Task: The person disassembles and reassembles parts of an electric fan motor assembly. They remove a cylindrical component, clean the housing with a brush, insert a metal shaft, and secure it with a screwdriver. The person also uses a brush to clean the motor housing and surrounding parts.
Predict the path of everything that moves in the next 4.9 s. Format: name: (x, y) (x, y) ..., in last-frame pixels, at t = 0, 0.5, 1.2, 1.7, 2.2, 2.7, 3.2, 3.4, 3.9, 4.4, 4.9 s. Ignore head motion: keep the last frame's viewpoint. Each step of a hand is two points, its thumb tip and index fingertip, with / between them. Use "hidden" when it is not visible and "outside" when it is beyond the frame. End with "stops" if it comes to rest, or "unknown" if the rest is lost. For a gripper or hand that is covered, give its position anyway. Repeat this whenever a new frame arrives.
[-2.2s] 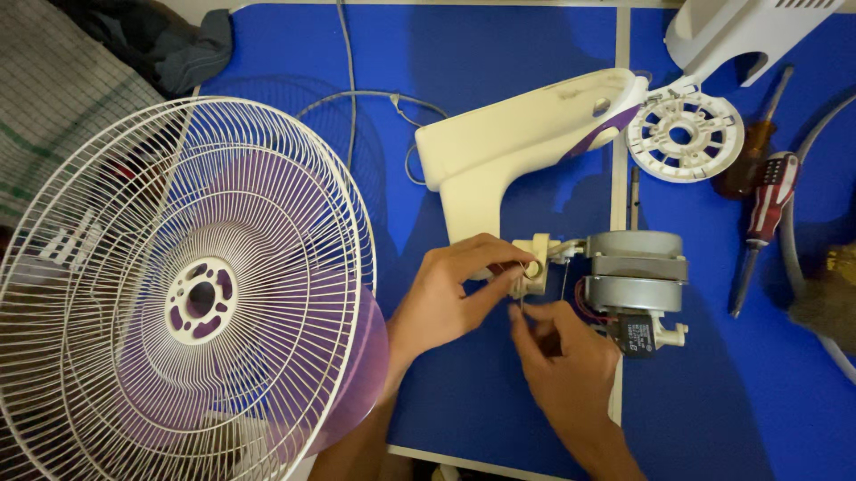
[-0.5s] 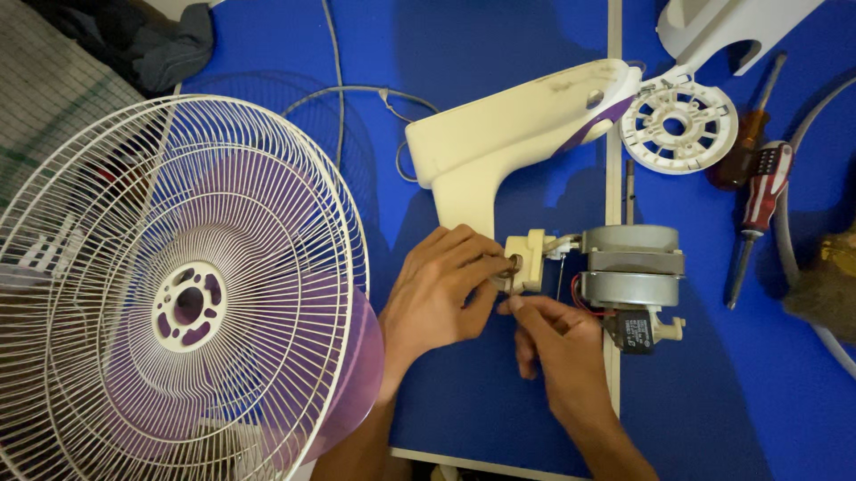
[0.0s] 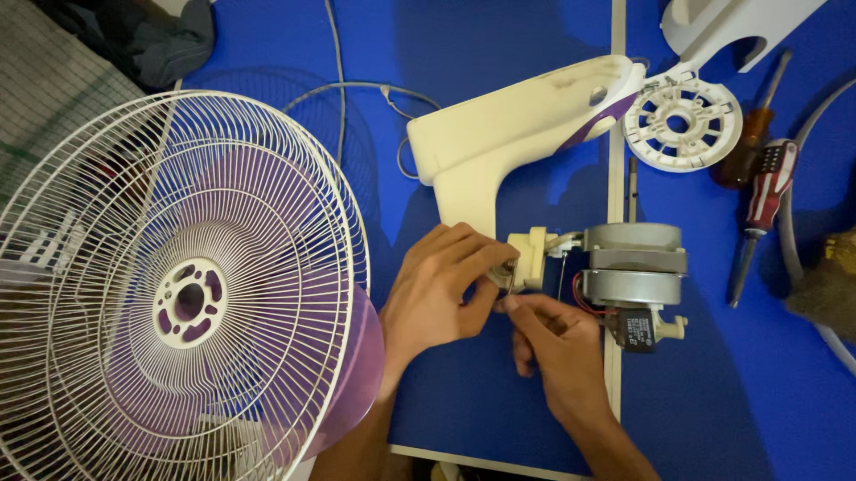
small metal torsion spring: (510, 275) (507, 276) (511, 280) (510, 281) (507, 282) (514, 299) (529, 310) (534, 319) (541, 321) stops
silver fan motor with cream bracket: (626, 266) (626, 265) (623, 265) (623, 264) (633, 266) (626, 263) (638, 276) (638, 276) (643, 271) stops
cream and purple fan neck housing: (507, 130) (507, 130) (507, 130) (507, 130) (507, 130) (505, 141) (505, 166) (501, 177) (509, 184) stops
left hand: (492, 278)/(509, 256) (490, 276)/(502, 259) (494, 288)/(504, 269) (500, 301)/(522, 258) (500, 279)/(524, 238) (510, 314)/(523, 241) (532, 342)/(539, 262) (540, 351)/(541, 265) (543, 345)/(550, 282) (539, 339)/(550, 290) (540, 325)/(555, 271)
right hand: (512, 303)/(498, 312) (504, 304)/(496, 311) (517, 308)/(523, 309) (523, 319)/(525, 312) (523, 326)/(517, 329) (546, 334)/(544, 327) (556, 343)/(562, 335) (567, 357)/(571, 347) (571, 352)/(580, 347) (565, 351)/(575, 355) (576, 354)/(582, 349)

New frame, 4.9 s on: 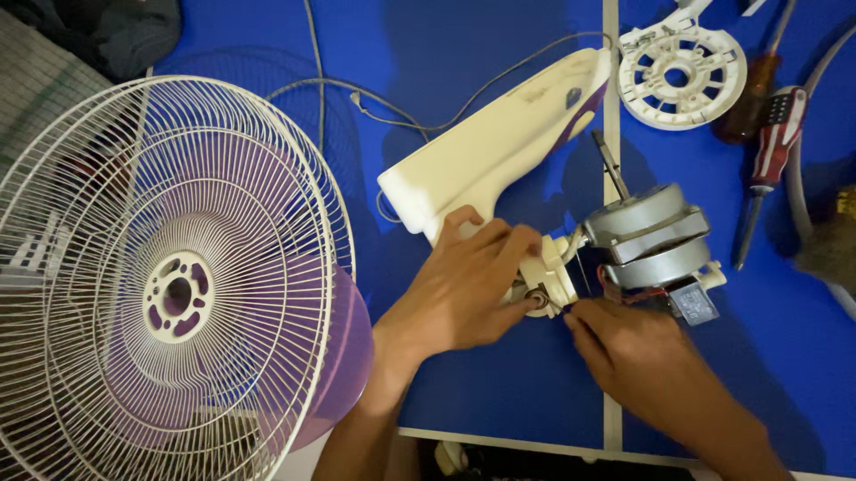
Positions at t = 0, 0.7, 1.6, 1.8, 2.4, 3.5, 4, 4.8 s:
left hand: (531, 305)/(544, 248) (533, 303)/(563, 229) (533, 296)/(572, 231) (529, 294)/(568, 234) (525, 285)/(567, 231) (526, 302)/(565, 233) (530, 303)/(560, 231) (511, 288)/(546, 225)
right hand: (572, 330)/(578, 325) (538, 323)/(572, 335) (548, 327)/(575, 341) (547, 326)/(572, 341) (555, 317)/(573, 307) (558, 334)/(573, 276) (556, 329)/(566, 286) (552, 336)/(570, 290)

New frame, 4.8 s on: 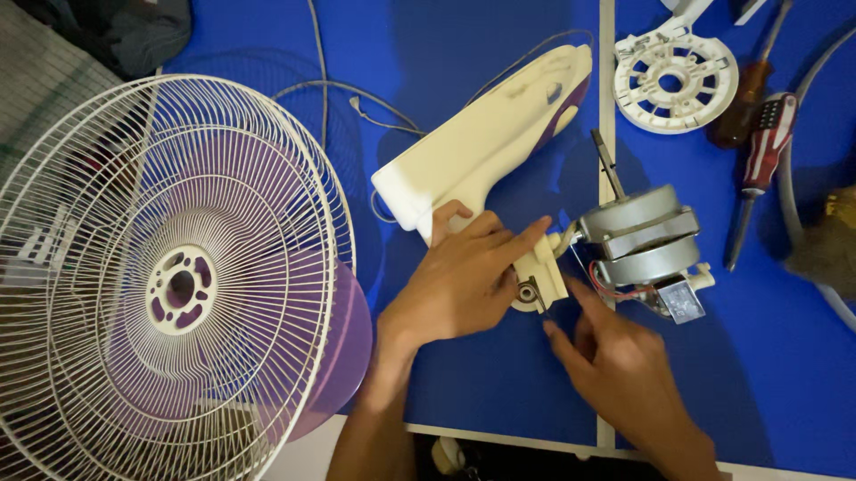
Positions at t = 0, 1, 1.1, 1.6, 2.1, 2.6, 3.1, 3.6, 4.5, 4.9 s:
left hand: (510, 282)/(545, 219) (512, 298)/(541, 219) (513, 294)/(544, 220) (516, 295)/(531, 231) (511, 292)/(529, 228) (517, 287)/(528, 222) (519, 284)/(526, 221) (514, 311)/(526, 215) (513, 294)/(546, 208) (505, 299)/(549, 206)
right hand: (550, 330)/(569, 285) (546, 327)/(545, 317) (547, 327)/(545, 316) (549, 317)/(563, 304) (525, 307)/(562, 250) (528, 294)/(555, 251) (531, 294)/(557, 257) (539, 327)/(554, 258) (542, 313)/(547, 257) (541, 316)/(547, 266)

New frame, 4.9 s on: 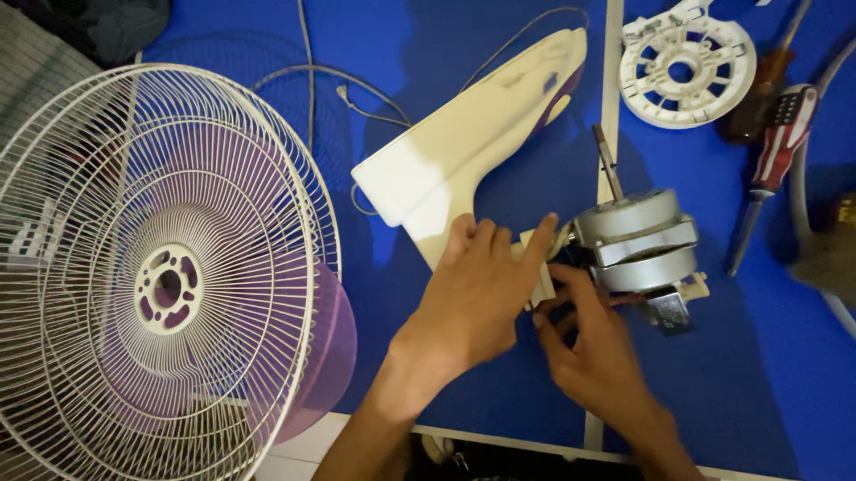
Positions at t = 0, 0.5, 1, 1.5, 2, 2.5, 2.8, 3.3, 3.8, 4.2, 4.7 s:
small metal torsion spring: (523, 297) (515, 293) (517, 287) (517, 281) (522, 297) (514, 299) (511, 298) (514, 298) (530, 310) (523, 325) (556, 318)
cream and purple fan neck housing: (459, 143) (457, 150) (457, 147) (457, 147) (444, 167) (439, 168) (440, 162) (442, 166) (452, 174) stops
left hand: (500, 304)/(547, 210) (507, 292)/(495, 227) (476, 313)/(460, 298) (443, 304)/(436, 299) (520, 340)/(506, 285) (512, 325)/(501, 293) (513, 324)/(502, 288) (511, 329)/(501, 298) (537, 340)/(518, 271) (540, 316)/(533, 263) (543, 335)/(539, 304)
right hand: (538, 320)/(545, 269) (538, 311)/(538, 273) (530, 321)/(543, 270) (535, 315)/(552, 314) (551, 334)/(531, 331) (592, 324)/(562, 320) (578, 319)/(566, 294) (536, 335)/(547, 306) (557, 336)/(561, 328) (562, 346)/(568, 362) (587, 353)/(580, 349)

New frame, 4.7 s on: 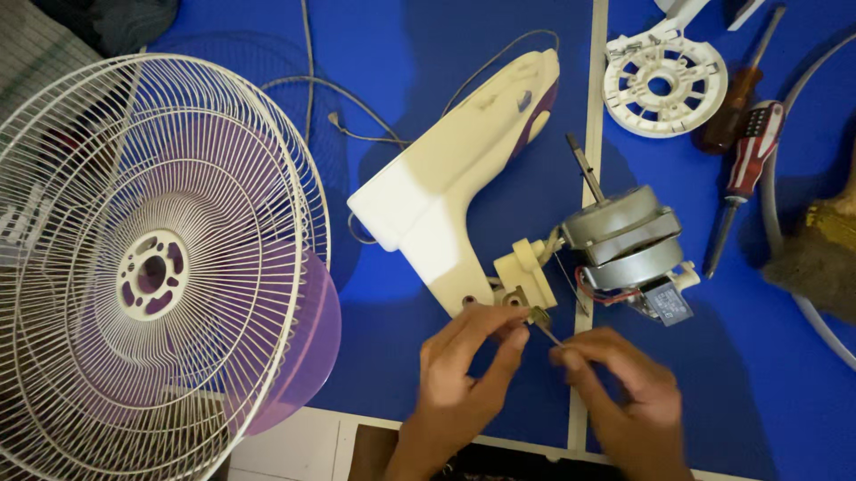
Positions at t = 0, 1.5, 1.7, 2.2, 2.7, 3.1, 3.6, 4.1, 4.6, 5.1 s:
small metal torsion spring: (539, 321) (523, 321) (531, 328) (537, 342) (535, 347) (518, 313) (518, 310) (521, 310) (527, 307) (522, 313)
left hand: (525, 336)/(523, 305) (517, 341)/(507, 312) (522, 345)/(507, 305) (523, 364)/(515, 333) (525, 360)/(518, 335) (498, 317)/(503, 311) (508, 318)/(509, 308) (497, 320)/(494, 302) (506, 332)/(499, 300) (507, 323)/(502, 310)
right hand: (568, 357)/(561, 352) (543, 334)/(545, 311) (548, 334)/(546, 313) (560, 349)/(553, 327) (557, 348)/(561, 315) (542, 347)/(545, 331) (551, 344)/(549, 335) (540, 345)/(546, 339) (540, 344)/(548, 336) (541, 342)/(547, 329)

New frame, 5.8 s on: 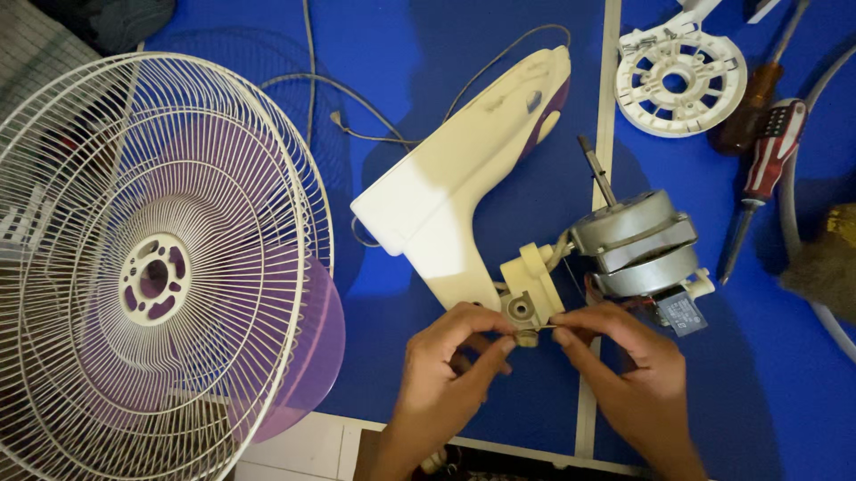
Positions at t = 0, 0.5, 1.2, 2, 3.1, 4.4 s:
small metal torsion spring: (527, 335) (535, 359) (524, 311) (519, 308) (517, 308) (524, 308)
left hand: (509, 345)/(513, 328) (512, 354)/(515, 338) (497, 327)/(493, 310) (519, 329)/(516, 271) (504, 302)/(514, 237) (512, 310)/(523, 237)
right hand: (561, 339)/(560, 317) (568, 342)/(562, 324) (555, 343)/(554, 333) (543, 337)/(558, 341) (537, 335)/(550, 345) (552, 336)/(572, 288)

